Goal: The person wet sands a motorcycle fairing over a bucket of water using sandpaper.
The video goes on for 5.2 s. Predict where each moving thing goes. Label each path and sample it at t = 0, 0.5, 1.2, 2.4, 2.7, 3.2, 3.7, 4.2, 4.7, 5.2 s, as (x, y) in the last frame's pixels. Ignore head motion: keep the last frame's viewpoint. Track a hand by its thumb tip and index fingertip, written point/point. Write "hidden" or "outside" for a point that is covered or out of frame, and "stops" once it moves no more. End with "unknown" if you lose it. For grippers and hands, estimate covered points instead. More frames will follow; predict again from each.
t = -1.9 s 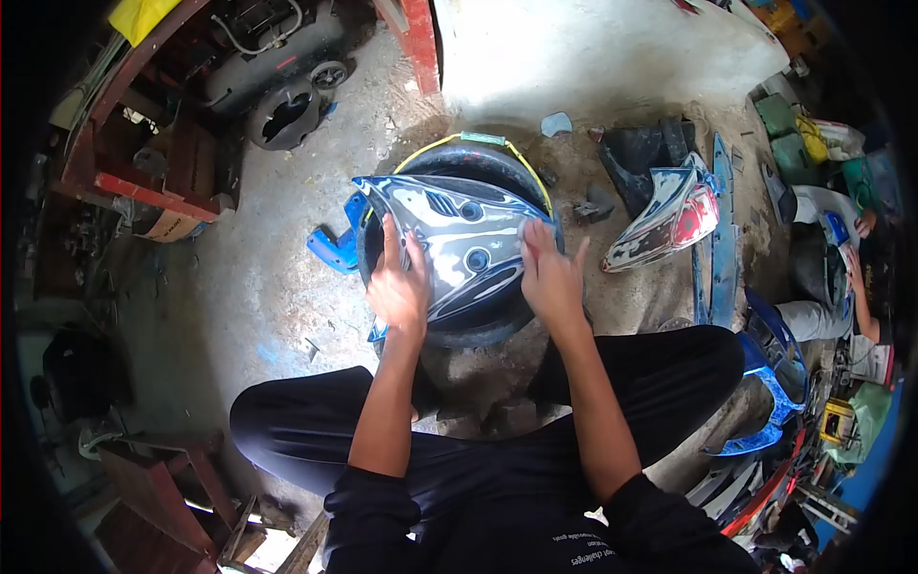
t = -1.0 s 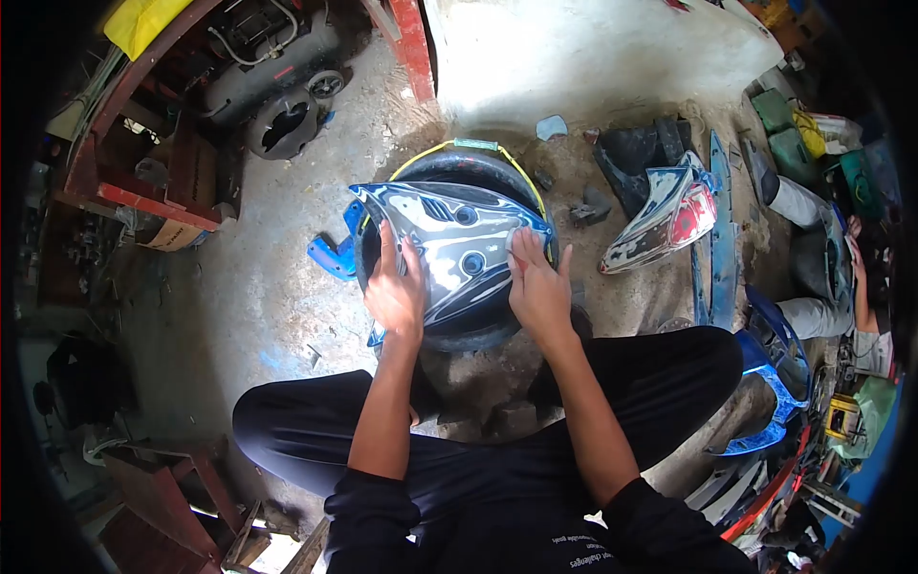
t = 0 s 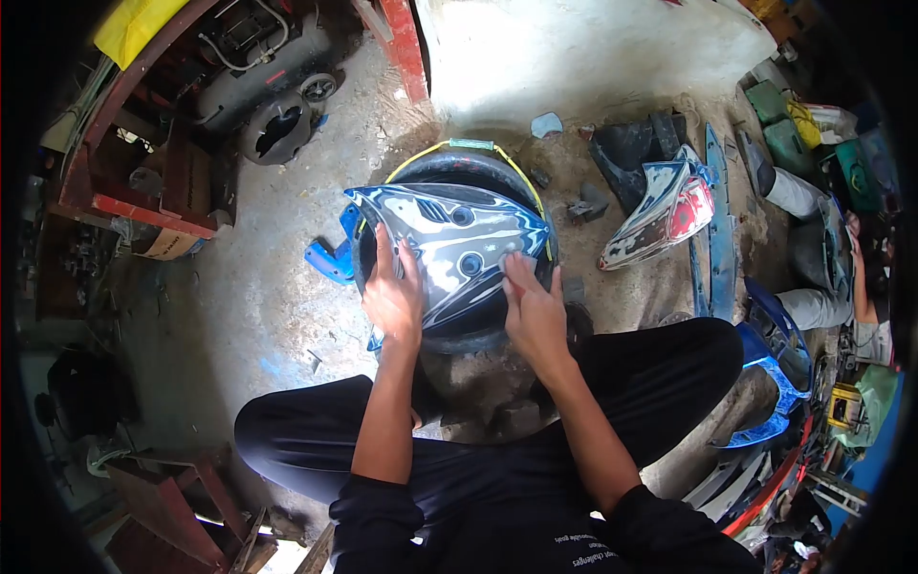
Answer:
blue and grey triangular motorcycle fairing: (452, 248) (406, 254) (435, 220) (443, 235) (444, 238) (440, 249) (445, 236) (439, 218) (443, 222) (445, 225)
red and grey sandpaper pad: (519, 264) (516, 229) hidden (439, 285) (504, 255) (404, 186) (432, 198) (455, 208) hidden hidden
left hand: (404, 245)/(378, 224) (389, 247)/(342, 221) (454, 258)/(440, 259) (426, 238)/(448, 257) (427, 242)/(436, 250) (439, 246)/(445, 252) (436, 242)/(442, 255) (444, 234)/(453, 248) (451, 239)/(447, 249) (446, 236)/(460, 249)
right hand: (506, 285)/(508, 257) (518, 221)/(507, 223) (474, 238)/(463, 239) (441, 287)/(429, 277) (502, 243)/(499, 257) (425, 189)/(416, 189) (475, 240)/(477, 255) (462, 215)/(449, 218) (445, 263)/(428, 262) (462, 256)/(439, 254)

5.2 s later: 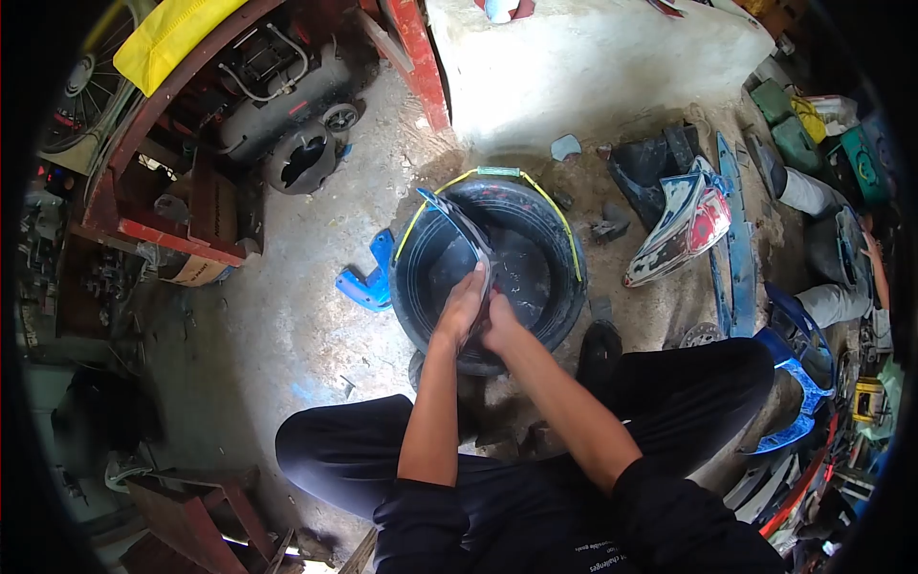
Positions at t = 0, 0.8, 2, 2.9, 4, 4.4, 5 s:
blue and grey triangular motorcycle fairing: (478, 251) (474, 251) (484, 268) (482, 269) (484, 270) (478, 266) (476, 266)
red and grey sandpaper pad: hidden (502, 281) (520, 241) (489, 250) (504, 252) (469, 267) (466, 267)
left hand: (480, 263)/(492, 274) (486, 285)/(482, 283) (463, 276)/(460, 279) (431, 270)/(442, 281) (430, 272)/(439, 294) stops
right hand: (495, 281)/(472, 280) (511, 271)/(492, 277) (514, 279)/(518, 247) (485, 275)/(475, 246) (503, 270)/(490, 248) (476, 285)/(451, 275) (474, 285)/(451, 270)

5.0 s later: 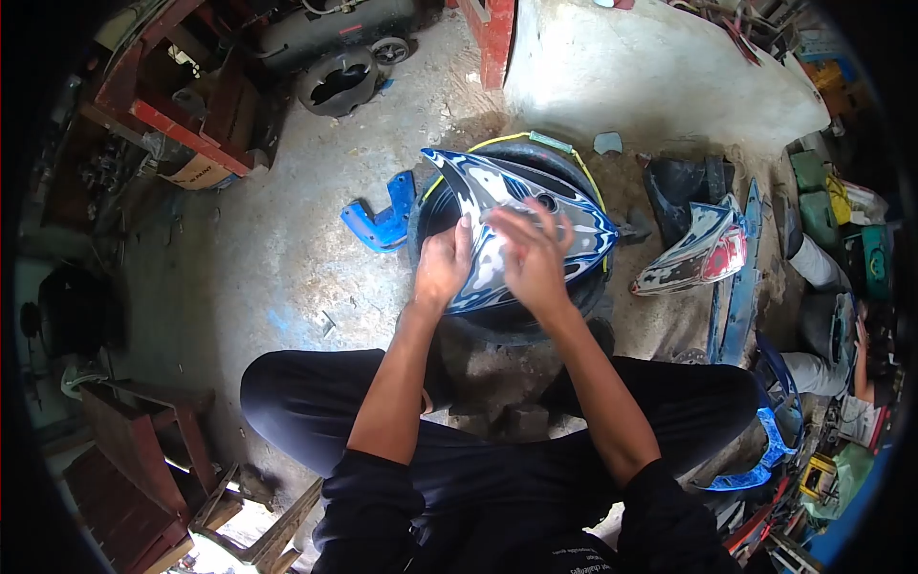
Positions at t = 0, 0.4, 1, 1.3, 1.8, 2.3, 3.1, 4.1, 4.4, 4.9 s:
red and grey sandpaper pad: (503, 224) (511, 227) (504, 223) (505, 229) (503, 219) (507, 231) (510, 240) (502, 222) (504, 219) (508, 242)
right hand: (506, 245)/(488, 223) (512, 246)/(498, 226) (501, 248)/(491, 226) (507, 254)/(496, 230) (503, 242)/(496, 220) (503, 244)/(494, 218) (505, 252)/(498, 232) (497, 231)/(492, 211) (498, 228)/(492, 211) (501, 253)/(495, 234)

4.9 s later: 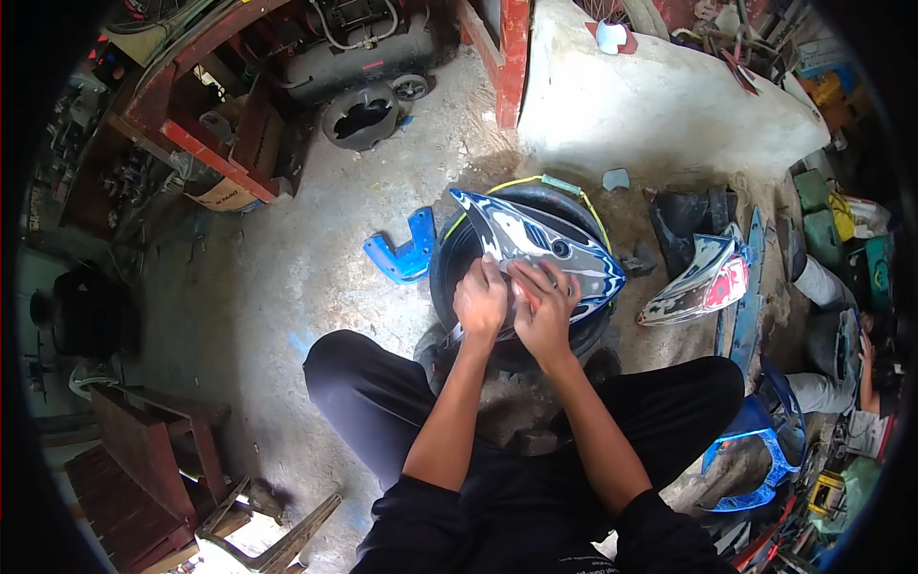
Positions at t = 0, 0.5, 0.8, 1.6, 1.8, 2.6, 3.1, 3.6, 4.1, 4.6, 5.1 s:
red and grey sandpaper pad: (522, 280) (516, 264) (516, 261) (515, 255) (521, 277) (521, 259) (520, 284) (518, 261) (518, 259) (524, 271) (519, 267)
right hand: (515, 289)/(510, 272) (508, 267)/(499, 254) (506, 261)/(499, 245) (512, 263)/(506, 240) (510, 278)/(504, 252) (514, 267)/(504, 247) (513, 282)/(502, 264) (517, 266)/(507, 242) (515, 264)/(504, 246) (515, 289)/(512, 269) (517, 275)/(511, 257)

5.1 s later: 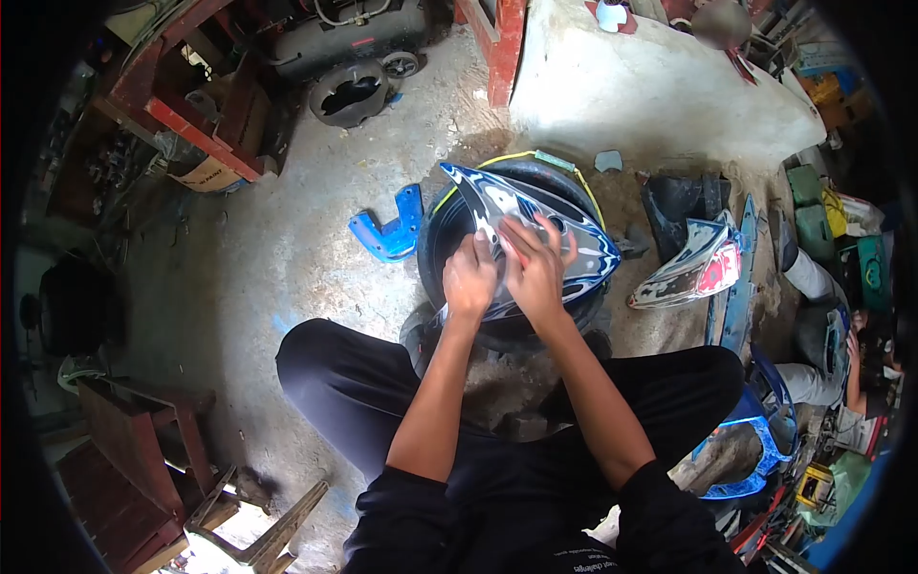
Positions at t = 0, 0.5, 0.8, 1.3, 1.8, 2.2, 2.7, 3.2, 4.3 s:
red and grey sandpaper pad: (512, 241) (516, 258) (510, 242) (516, 264) (521, 261) (518, 218) (497, 190) (480, 176) (477, 173)
right hand: (510, 250)/(504, 231) (514, 265)/(506, 248) (504, 246)/(495, 231) (510, 271)/(503, 250) (513, 264)/(506, 242) (507, 221)/(506, 205) (490, 194)/(485, 181) (475, 184)/(474, 177) (468, 178)/(476, 180)

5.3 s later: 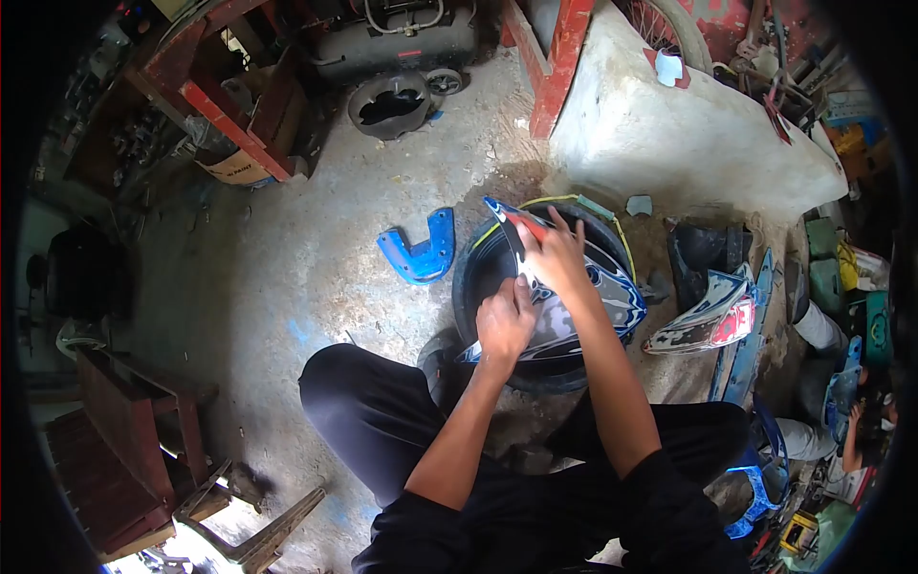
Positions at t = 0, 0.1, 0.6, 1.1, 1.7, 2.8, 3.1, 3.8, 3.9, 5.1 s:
red and grey sandpaper pad: (528, 225) (531, 229) (522, 216) (516, 209) (538, 243) (511, 206) (535, 235) (513, 206) (535, 233) (513, 210)
right hand: (518, 230)/(520, 220) (521, 232)/(519, 217) (513, 218)/(510, 209) (512, 212)/(515, 209) (526, 246)/(524, 229) (505, 211)/(506, 204) (528, 236)/(522, 228) (507, 212)/(508, 209) (521, 233)/(518, 226) (507, 215)/(505, 204)

